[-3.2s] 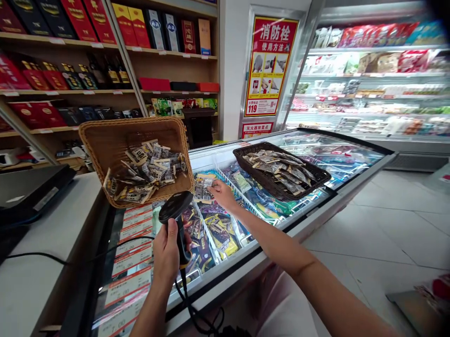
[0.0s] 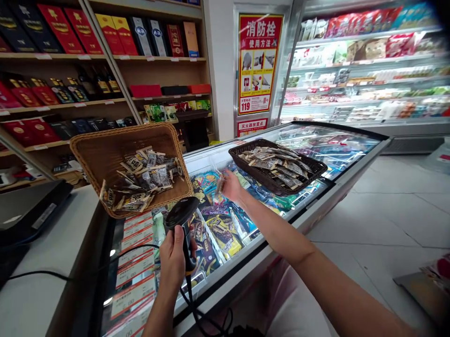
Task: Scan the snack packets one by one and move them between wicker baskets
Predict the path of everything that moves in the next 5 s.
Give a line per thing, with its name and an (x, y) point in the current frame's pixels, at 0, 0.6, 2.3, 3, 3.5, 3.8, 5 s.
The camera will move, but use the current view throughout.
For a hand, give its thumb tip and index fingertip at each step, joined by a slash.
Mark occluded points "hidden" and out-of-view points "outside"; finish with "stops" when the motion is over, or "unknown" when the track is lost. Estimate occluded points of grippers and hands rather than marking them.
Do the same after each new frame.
black handheld barcode scanner: (182, 221) (198, 223) (193, 221) (197, 222) (192, 222) (168, 222) (194, 222)
small tan-edged snack packet: (220, 184) (219, 188) (219, 182) (218, 181) (243, 148) hidden hidden
small tan-edged snack packet: hidden hidden hidden hidden hidden (178, 171) (218, 180)
left hand: (180, 224)/(188, 232) (198, 225)/(198, 240) (191, 224)/(197, 231) (195, 227)/(200, 235) (192, 226)/(194, 238) (166, 223)/(177, 232) (193, 227)/(199, 235)
right hand: (216, 171)/(220, 175) (216, 173)/(215, 171) (215, 177)/(222, 178) (216, 180)/(218, 177) (250, 141)/(256, 134) (188, 174)/(176, 167) (217, 172)/(222, 174)

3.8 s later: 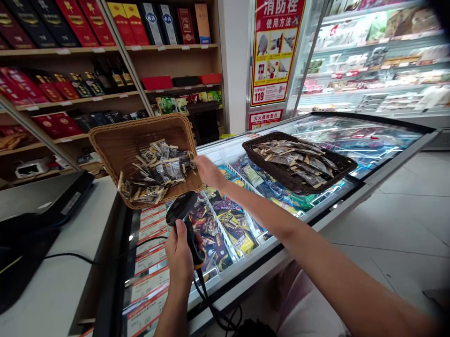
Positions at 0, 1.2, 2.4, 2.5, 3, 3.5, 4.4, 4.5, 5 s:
black handheld barcode scanner: (183, 216) (209, 217) (203, 216) (197, 216) (172, 218) (172, 219) (210, 216) stops
small tan-edged snack packet: (191, 164) (232, 174) (260, 136) hidden hidden hidden hidden hidden hidden
small tan-edged snack packet: hidden hidden hidden hidden (153, 187) (180, 177) (220, 179) (224, 180) (252, 143)
left hand: (181, 217)/(192, 226) (208, 223)/(213, 230) (205, 222)/(206, 230) (197, 220)/(200, 231) (168, 223)/(183, 229) (171, 222)/(185, 227) (210, 220)/(213, 231) (211, 220)/(213, 231) (206, 219)/(208, 230)
right hand: (201, 167)/(189, 160) (231, 166)/(236, 168) (262, 132)/(262, 124) (248, 144)/(250, 135) (155, 185)/(154, 184) (186, 181)/(195, 177) unknown

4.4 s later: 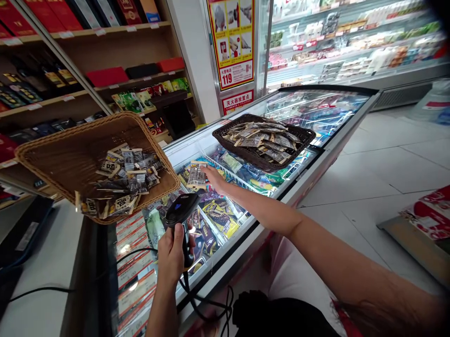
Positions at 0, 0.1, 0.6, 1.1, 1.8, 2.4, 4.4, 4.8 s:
black handheld barcode scanner: (181, 216) (179, 218) (178, 216) (139, 231) (140, 229) (176, 217) (138, 231) (154, 221)
small tan-edged snack packet: (192, 176) (197, 175) (218, 133) hidden hidden hidden hidden hidden
small tan-edged snack packet: hidden hidden hidden (141, 187) (156, 181) (194, 175) hidden hidden
small tan-edged snack packet: hidden hidden hidden hidden hidden (117, 225) (101, 228) (175, 183)
left hand: (180, 221)/(189, 229) (180, 221)/(189, 229) (175, 222)/(183, 229) (136, 236)/(158, 234) (134, 237)/(160, 232) (174, 221)/(184, 228) (130, 243)/(157, 236) (151, 228)/(168, 228)

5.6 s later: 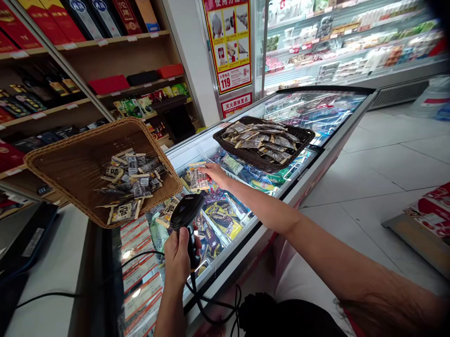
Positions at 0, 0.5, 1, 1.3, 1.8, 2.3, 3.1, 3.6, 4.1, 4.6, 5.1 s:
black handheld barcode scanner: (186, 219) (183, 219) (160, 224) (126, 235) (149, 226) (170, 221) (172, 220) (173, 219) (177, 219) (182, 219) (186, 218)
small tan-edged snack packet: (199, 176) (215, 151) hidden hidden hidden hidden hidden hidden hidden hidden hidden
small tan-edged snack packet: (166, 213) (166, 213) (166, 213) (166, 213) (178, 206) (190, 180) (196, 172) (202, 176) (199, 176) (194, 175) (195, 177)
left hand: (186, 226)/(193, 230) (183, 224)/(191, 231) (158, 227)/(170, 231) (115, 241)/(144, 234) (143, 231)/(162, 230) (169, 225)/(180, 226) (169, 224)/(182, 226) (170, 224)/(182, 226) (175, 222)/(184, 227) (181, 223)/(190, 229) (183, 226)/(192, 231)
right hand: (193, 168)/(203, 173) (210, 149)/(214, 152) (211, 145)/(214, 143) (168, 212)/(172, 200) (186, 220)/(181, 199) (197, 187)/(198, 179) (196, 177)/(207, 170) (203, 181)/(211, 177) unknown

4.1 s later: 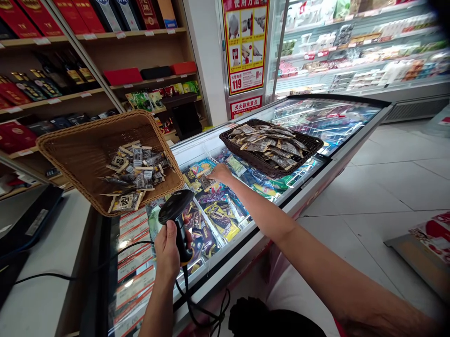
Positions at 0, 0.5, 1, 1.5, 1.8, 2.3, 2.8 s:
black handheld barcode scanner: (176, 214) (181, 215) (185, 214) (180, 215) (178, 215) (158, 219) (156, 219)
small tan-edged snack packet: (202, 174) (198, 172) (198, 174) (255, 119) hidden hidden hidden
small tan-edged snack packet: hidden hidden hidden hidden hidden (143, 180) (155, 180)
left hand: (175, 217)/(182, 223) (180, 219)/(188, 225) (182, 221)/(190, 228) (181, 220)/(186, 229) (176, 221)/(183, 229) (154, 223)/(170, 230) (150, 227)/(170, 227)

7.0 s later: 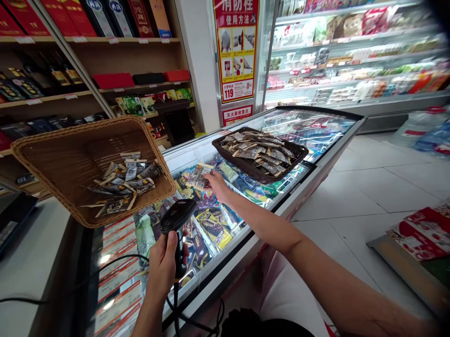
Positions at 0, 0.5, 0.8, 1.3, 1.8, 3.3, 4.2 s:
black handheld barcode scanner: (176, 224) (172, 223) (167, 225) (145, 229) (160, 226) (172, 223) (183, 227)
small tan-edged snack packet: (201, 176) (230, 143) hidden hidden hidden hidden hidden
small tan-edged snack packet: hidden hidden hidden (140, 186) (186, 186) (210, 177) (202, 182)
left hand: (176, 229)/(182, 238) (171, 229)/(178, 237) (165, 230)/(173, 240) (140, 234)/(159, 235) (157, 230)/(168, 237) (169, 230)/(180, 236) (181, 232)/(188, 243)
right hand: (204, 175)/(205, 173) (227, 131)/(230, 127) (195, 162)/(194, 160) (143, 191)/(136, 191) (184, 191)/(191, 185) (204, 169)/(207, 172) (201, 172)/(207, 175)

